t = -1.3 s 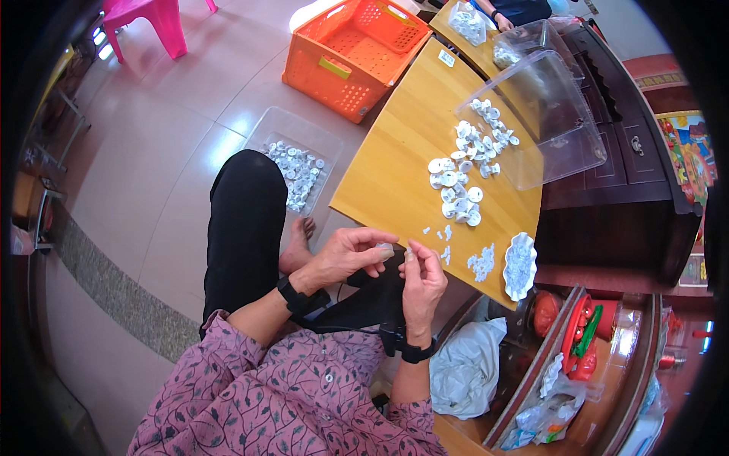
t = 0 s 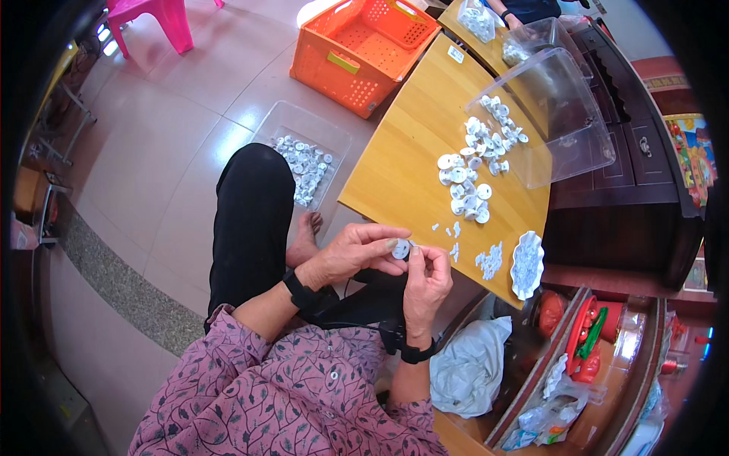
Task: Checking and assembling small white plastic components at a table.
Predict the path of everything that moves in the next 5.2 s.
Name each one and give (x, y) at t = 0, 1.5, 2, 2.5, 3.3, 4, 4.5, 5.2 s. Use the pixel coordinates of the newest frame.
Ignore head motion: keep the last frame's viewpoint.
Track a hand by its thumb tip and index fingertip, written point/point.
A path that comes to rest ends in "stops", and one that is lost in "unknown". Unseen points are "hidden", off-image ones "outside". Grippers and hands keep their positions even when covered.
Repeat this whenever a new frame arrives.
white round plastic cap: (401, 249) (399, 245) (398, 246) (397, 246) (396, 246) (359, 215) hidden hidden
white round plastic cap: (458, 206) (458, 206) (458, 206) (458, 206) (458, 206) (458, 206) (458, 206) (427, 223)
left hand: (392, 242)/(407, 236) (392, 248)/(405, 236) (394, 255)/(408, 240) (394, 254)/(406, 242) (392, 251)/(404, 241) (356, 215)/(365, 205) (312, 159)/(304, 150) (383, 235)/(394, 216)
right hand: (414, 250)/(415, 253) (408, 256)/(412, 257) (406, 256)/(409, 258) (405, 257)/(409, 258) (406, 254)/(408, 256) (425, 247)/(427, 246) (460, 217)/(466, 202) (429, 229)/(432, 227)

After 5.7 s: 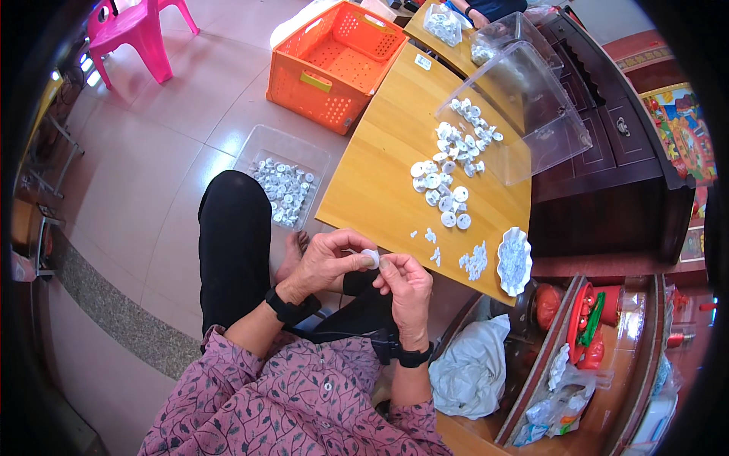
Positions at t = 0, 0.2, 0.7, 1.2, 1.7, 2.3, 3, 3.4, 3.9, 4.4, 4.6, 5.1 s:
tiny white plastic pin: (413, 234) (413, 234) (411, 238) (409, 244) (403, 251) (393, 261) hidden hidden hidden hidden hidden hidden
right hand: (385, 261)/(383, 260) (403, 251)/(409, 246) (397, 256)/(411, 241) (401, 259)/(409, 247) (407, 259)/(410, 260) (396, 266)/(396, 261) unknown

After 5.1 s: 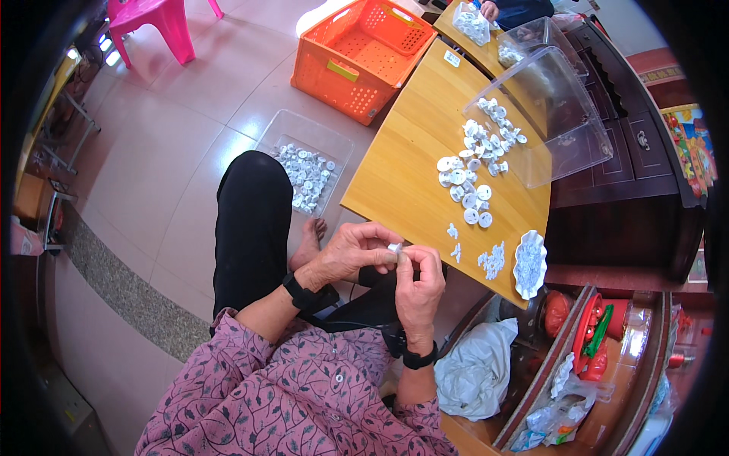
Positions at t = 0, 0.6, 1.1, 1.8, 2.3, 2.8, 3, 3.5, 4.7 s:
white round plastic cap: (395, 247) (391, 246) (317, 168) hidden hidden hidden hidden hidden hidden
white round plastic cap: (470, 215) (470, 215) (470, 215) (410, 248) (385, 245) (391, 248) (398, 250) stops
left hand: (392, 255)/(400, 242) (386, 253)/(394, 238) (318, 169)/(317, 160) (390, 251)/(403, 233) (388, 246)/(398, 240) stops
right hand: (405, 255)/(408, 257) (402, 252)/(406, 252) (477, 226)/(483, 218) (416, 254)/(416, 247) (436, 258)/(439, 251) (449, 252)/(450, 244) (446, 254)/(449, 246) (431, 254)/(442, 239) (435, 251)/(436, 245)

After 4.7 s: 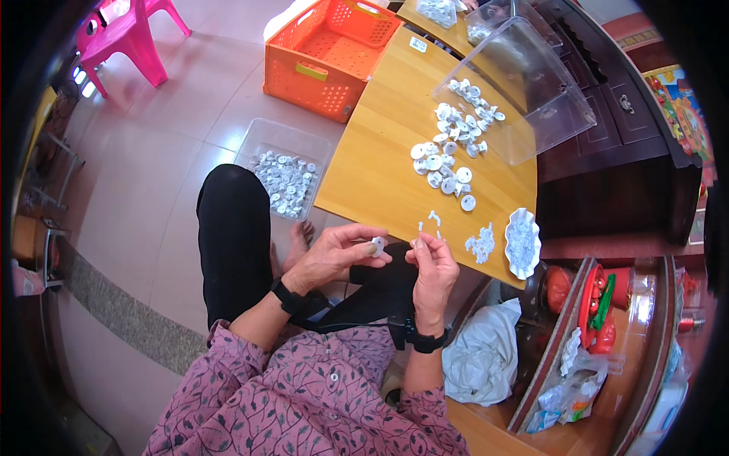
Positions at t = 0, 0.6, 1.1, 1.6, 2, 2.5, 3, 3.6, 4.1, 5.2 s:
right hand: (418, 241)/(419, 235) (391, 249)/(393, 247) (390, 248)/(394, 250) (387, 250)/(391, 251) stops

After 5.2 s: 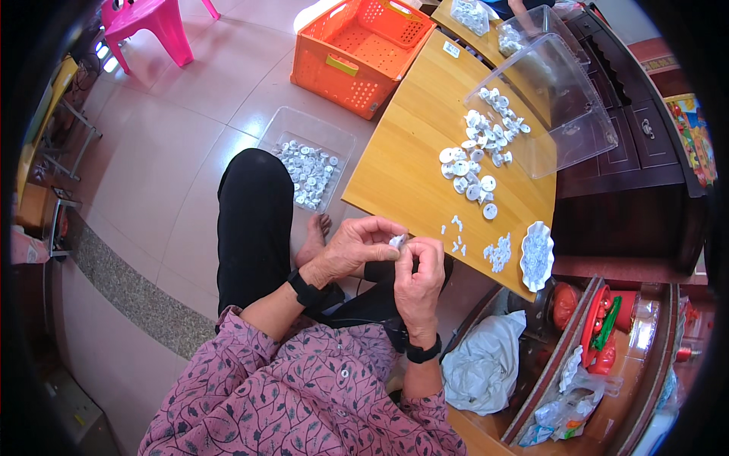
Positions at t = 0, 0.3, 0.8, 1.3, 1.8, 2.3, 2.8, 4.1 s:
white round plastic cap: (398, 242) (397, 240) (380, 230) (311, 165) hidden hidden hidden hidden
white round plastic cap: (490, 211) (490, 211) (490, 211) (490, 211) (474, 227) (403, 252) (400, 245) (410, 253)
tiny white plastic pin: (443, 229) (443, 229) (443, 229) (443, 229) (443, 229) (443, 229) (440, 231) (417, 260)
left hand: (394, 250)/(401, 230) (393, 250)/(402, 229) (377, 239)/(385, 219) (313, 164)/(309, 155) (353, 204)/(361, 202) (395, 257)/(408, 240) (394, 252)/(403, 234) (399, 255)/(412, 237)
right hand: (407, 248)/(411, 252) (408, 247)/(411, 251) (411, 241)/(415, 241) (490, 219)/(500, 205) (472, 230)/(476, 223) (418, 252)/(421, 250) (421, 247)/(438, 232) (420, 259)/(419, 252)

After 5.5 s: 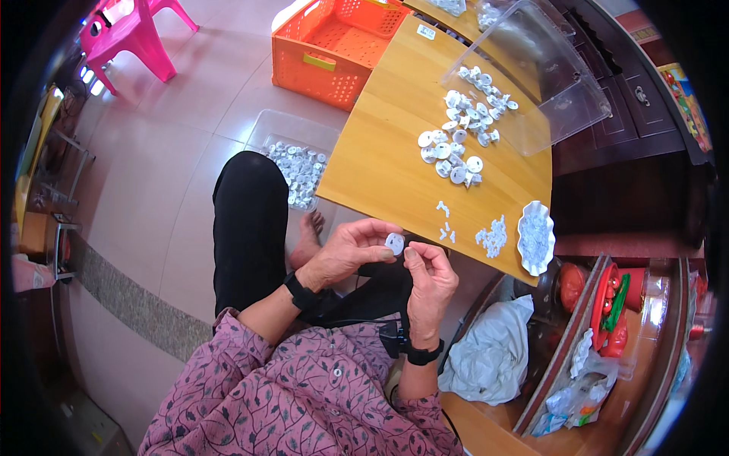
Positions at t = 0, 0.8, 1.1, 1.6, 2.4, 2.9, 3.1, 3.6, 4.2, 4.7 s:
white round plastic cap: (394, 243) (396, 244) (397, 243) (394, 241) (391, 239) (390, 240) (386, 238) (302, 166) hidden hidden
white round plastic cap: (458, 174) (458, 174) (458, 174) (458, 174) (458, 174) (458, 174) (458, 174) (458, 174) (458, 174) (430, 187)
left hand: (388, 251)/(398, 231) (392, 253)/(400, 231) (392, 254)/(399, 230) (391, 253)/(397, 230) (389, 252)/(396, 230) (386, 247)/(394, 227) (382, 250)/(391, 227) (300, 172)/(301, 155) (298, 173)/(293, 162) (332, 200)/(332, 190)
right hand: (412, 249)/(412, 244) (409, 248)/(409, 241) (408, 247)/(407, 244) (403, 247)/(402, 246) (401, 245)/(405, 248) (402, 245)/(398, 246) (394, 244)/(392, 245) (447, 199)/(453, 180) (443, 187)/(451, 169) (424, 187)/(428, 181)

